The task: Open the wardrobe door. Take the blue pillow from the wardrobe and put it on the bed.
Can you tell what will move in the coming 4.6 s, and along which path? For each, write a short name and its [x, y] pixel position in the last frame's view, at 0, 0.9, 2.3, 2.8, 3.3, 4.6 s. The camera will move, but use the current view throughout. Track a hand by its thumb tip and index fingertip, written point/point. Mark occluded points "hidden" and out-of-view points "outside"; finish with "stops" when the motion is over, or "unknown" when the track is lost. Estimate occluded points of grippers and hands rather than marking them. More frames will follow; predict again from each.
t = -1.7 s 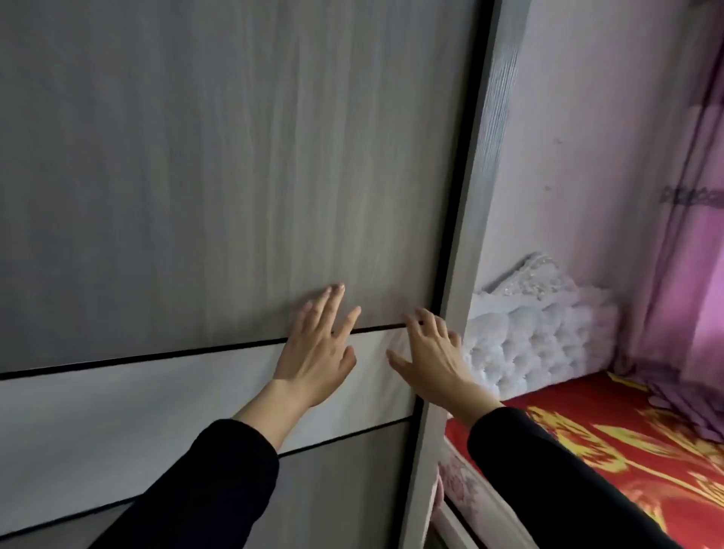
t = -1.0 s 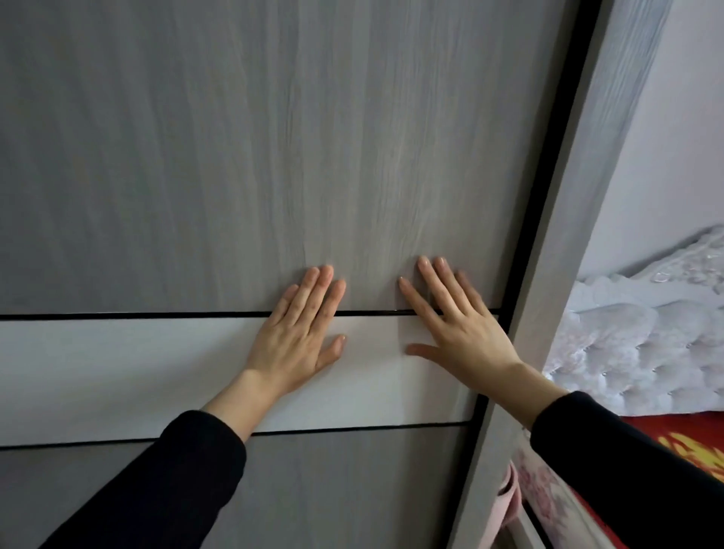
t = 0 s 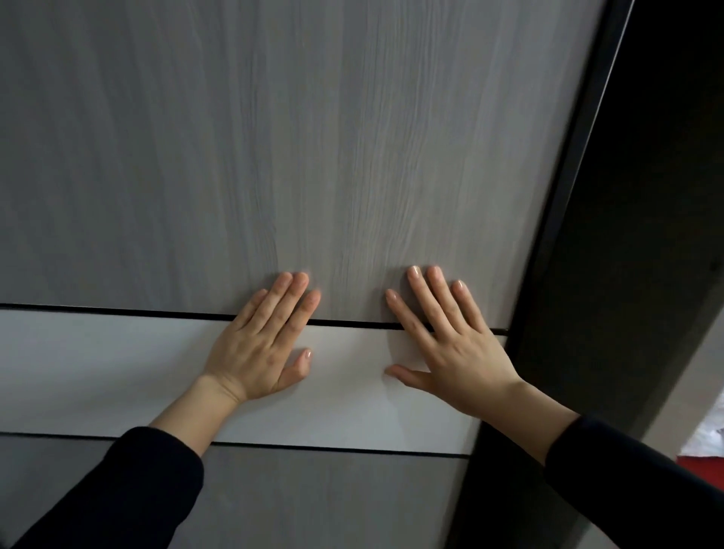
gray sliding wardrobe door: [260, 266] [13, 257] outside stops
left hand: [309, 339]/[312, 284] [27, 330]/outside [76, 492]/[81, 474] outside [327, 545]/[311, 523] [267, 541]/outside
right hand: [392, 360]/[396, 285] [138, 343]/[93, 288] [128, 489]/[107, 447] outside outside/[386, 543] outside

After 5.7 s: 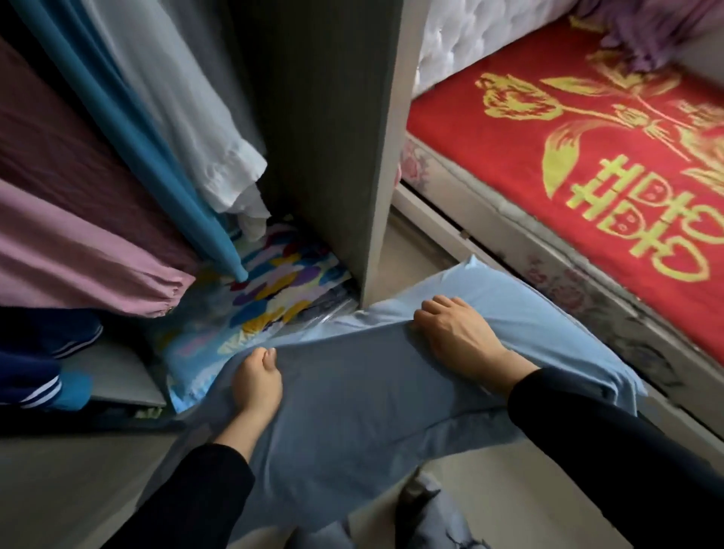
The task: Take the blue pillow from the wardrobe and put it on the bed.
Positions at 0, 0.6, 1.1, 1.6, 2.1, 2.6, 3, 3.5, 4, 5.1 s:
blue pillow: [379, 396] [580, 271] [596, 142] [565, 97] [537, 127] [533, 140] [539, 131] [565, 79] [571, 36] [571, 48]
left hand: [266, 351]/[270, 372] [490, 213]/[492, 230] [554, 83]/[552, 93] [558, 51]/[548, 62] [546, 121]/[540, 122] [520, 104]/[498, 101] [532, 91]/[512, 96] [554, 43]/[552, 38] outside [561, 28]/[558, 24]
right hand: [418, 324]/[429, 334] [663, 196]/[667, 207] [685, 69]/[682, 81] [637, 49]/[634, 59] [577, 111]/[572, 116] [568, 134]/[579, 157] [567, 135]/[575, 142] [617, 78]/[620, 75] [623, 30]/[633, 13] [574, 44]/[586, 35]

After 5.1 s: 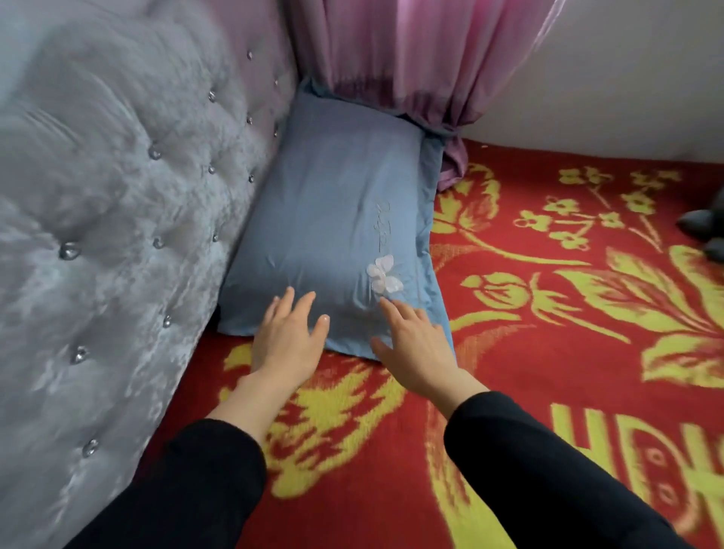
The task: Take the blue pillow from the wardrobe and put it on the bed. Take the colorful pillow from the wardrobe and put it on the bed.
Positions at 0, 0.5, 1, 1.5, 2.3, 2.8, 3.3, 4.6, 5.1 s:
left hand: [324, 310]/[308, 285] outside unknown
right hand: [373, 332]/[382, 291] outside unknown

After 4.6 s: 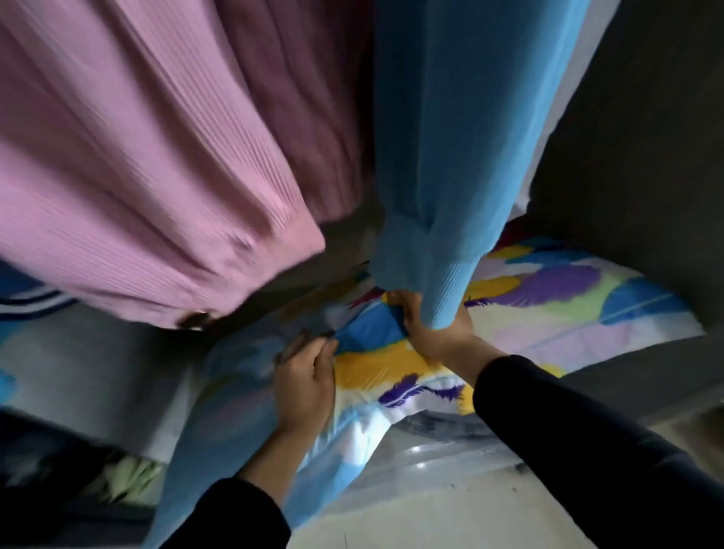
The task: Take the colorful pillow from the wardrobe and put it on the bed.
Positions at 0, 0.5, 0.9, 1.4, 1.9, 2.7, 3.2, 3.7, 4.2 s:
colorful feather-print pillow: [379, 357] outside hidden hidden hidden outside outside outside outside
left hand: [330, 340]/[334, 353] outside unknown
right hand: [413, 318]/[404, 301] [601, 452]/[518, 373] unknown

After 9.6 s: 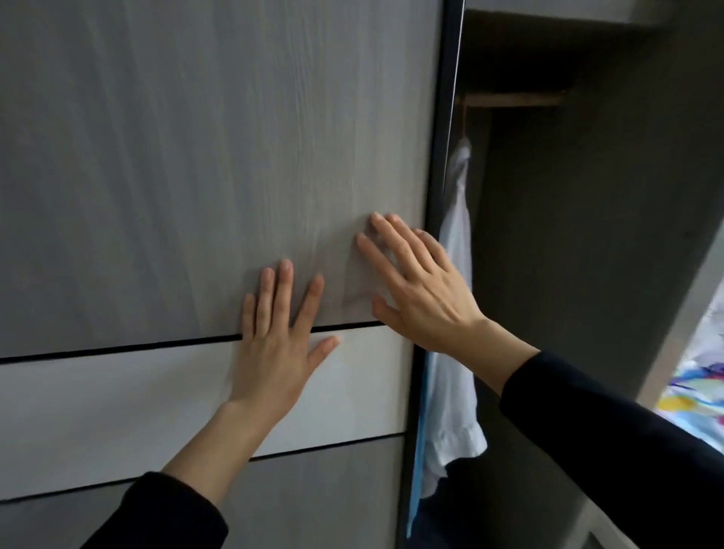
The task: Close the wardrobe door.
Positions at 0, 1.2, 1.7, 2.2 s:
gray sliding wardrobe door: [215, 272] [478, 262] [488, 271] [475, 270]
left hand: [334, 335]/[310, 276] [548, 348]/[549, 260] [571, 342]/[580, 255] [575, 337]/[587, 253]
right hand: [378, 293]/[366, 234] [600, 296]/[606, 223] [616, 288]/[632, 217] [627, 279]/[634, 218]

